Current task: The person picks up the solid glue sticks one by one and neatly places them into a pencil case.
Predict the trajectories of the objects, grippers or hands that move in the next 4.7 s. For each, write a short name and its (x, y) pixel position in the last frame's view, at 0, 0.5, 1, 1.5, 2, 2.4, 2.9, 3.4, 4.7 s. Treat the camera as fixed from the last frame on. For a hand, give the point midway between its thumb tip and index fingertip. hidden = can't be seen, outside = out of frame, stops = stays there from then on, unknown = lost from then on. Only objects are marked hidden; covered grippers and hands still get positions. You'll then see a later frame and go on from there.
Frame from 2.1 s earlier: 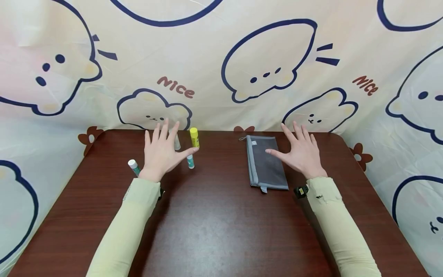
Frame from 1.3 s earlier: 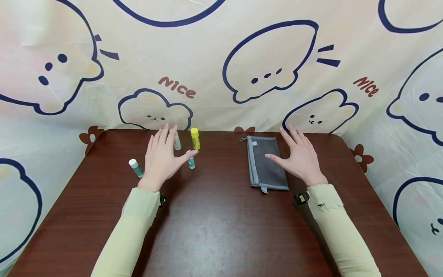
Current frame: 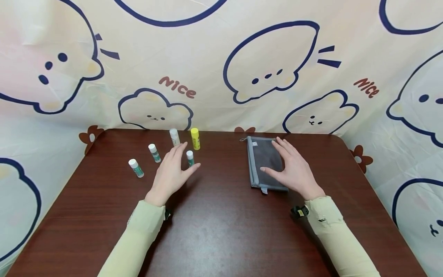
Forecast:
gray mesh zipper pencil case: (267, 164) (267, 164) (267, 164) (267, 164) (265, 160) (264, 156) (262, 153) stops
white and teal glue stick: (191, 159) (191, 159) (191, 159) (191, 159) (190, 160) (191, 160) (190, 159) (192, 158) (203, 156)
left hand: (188, 154) (188, 155) (186, 158) (187, 159) (186, 160) (186, 161) (186, 160) (188, 159) (200, 155)
right hand: (263, 156) (257, 166) (254, 173) (251, 178) (251, 178) (254, 173) (255, 165) stops

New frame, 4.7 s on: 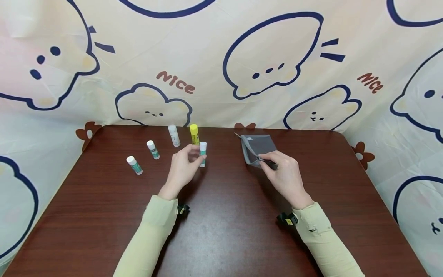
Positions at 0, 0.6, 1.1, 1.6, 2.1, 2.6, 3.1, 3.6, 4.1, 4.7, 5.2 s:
white and teal glue stick: (203, 154) (208, 155) (214, 157) (218, 155) (222, 155) (224, 154) (228, 154) (233, 152) (237, 155) (238, 157) (260, 155)
left hand: (200, 153) (204, 153) (210, 154) (215, 153) (219, 153) (220, 152) (224, 152) (228, 149) (232, 151) (233, 153) (234, 153)
right hand: (255, 160) (251, 162) (250, 163) (248, 165) (245, 167) stops

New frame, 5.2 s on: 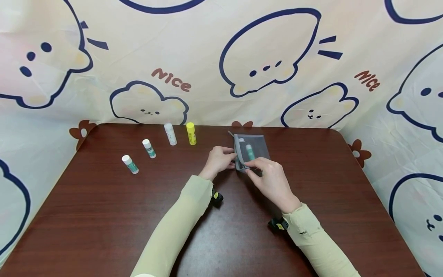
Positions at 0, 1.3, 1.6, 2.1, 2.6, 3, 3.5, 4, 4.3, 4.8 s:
left hand: (232, 152) (220, 145) (216, 142) (209, 138) (203, 134) (196, 132) (188, 132) (178, 130) (173, 129) (159, 127)

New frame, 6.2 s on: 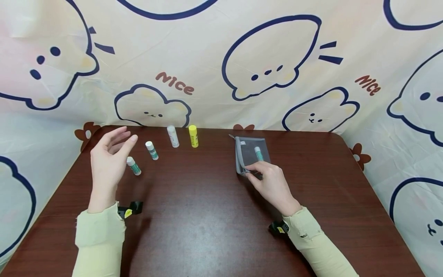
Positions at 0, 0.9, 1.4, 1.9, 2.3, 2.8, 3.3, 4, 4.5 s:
left hand: (125, 131) (119, 143) (121, 148) (129, 157) (130, 161) (130, 162) (129, 161) (129, 158) (134, 156)

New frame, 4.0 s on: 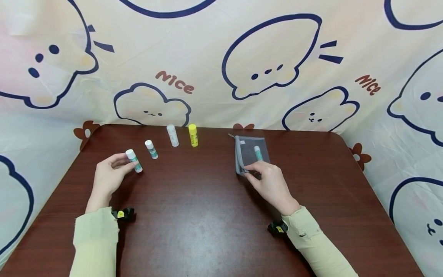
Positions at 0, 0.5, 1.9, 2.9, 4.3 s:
white and teal glue stick: (134, 161) (139, 159) (150, 155) (164, 151) (188, 151)
left hand: (129, 158) (133, 155) (144, 151) (160, 148) (183, 149)

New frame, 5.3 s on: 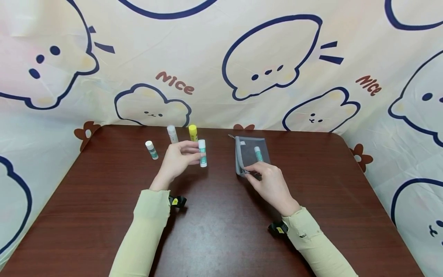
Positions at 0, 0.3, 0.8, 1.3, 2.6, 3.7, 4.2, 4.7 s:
white and teal glue stick: (203, 153) (208, 153) (216, 156) (222, 154) (232, 156) (250, 158) stops
left hand: (198, 150) (203, 150) (212, 152) (217, 151) (228, 152) (230, 151) (227, 149) (220, 146)

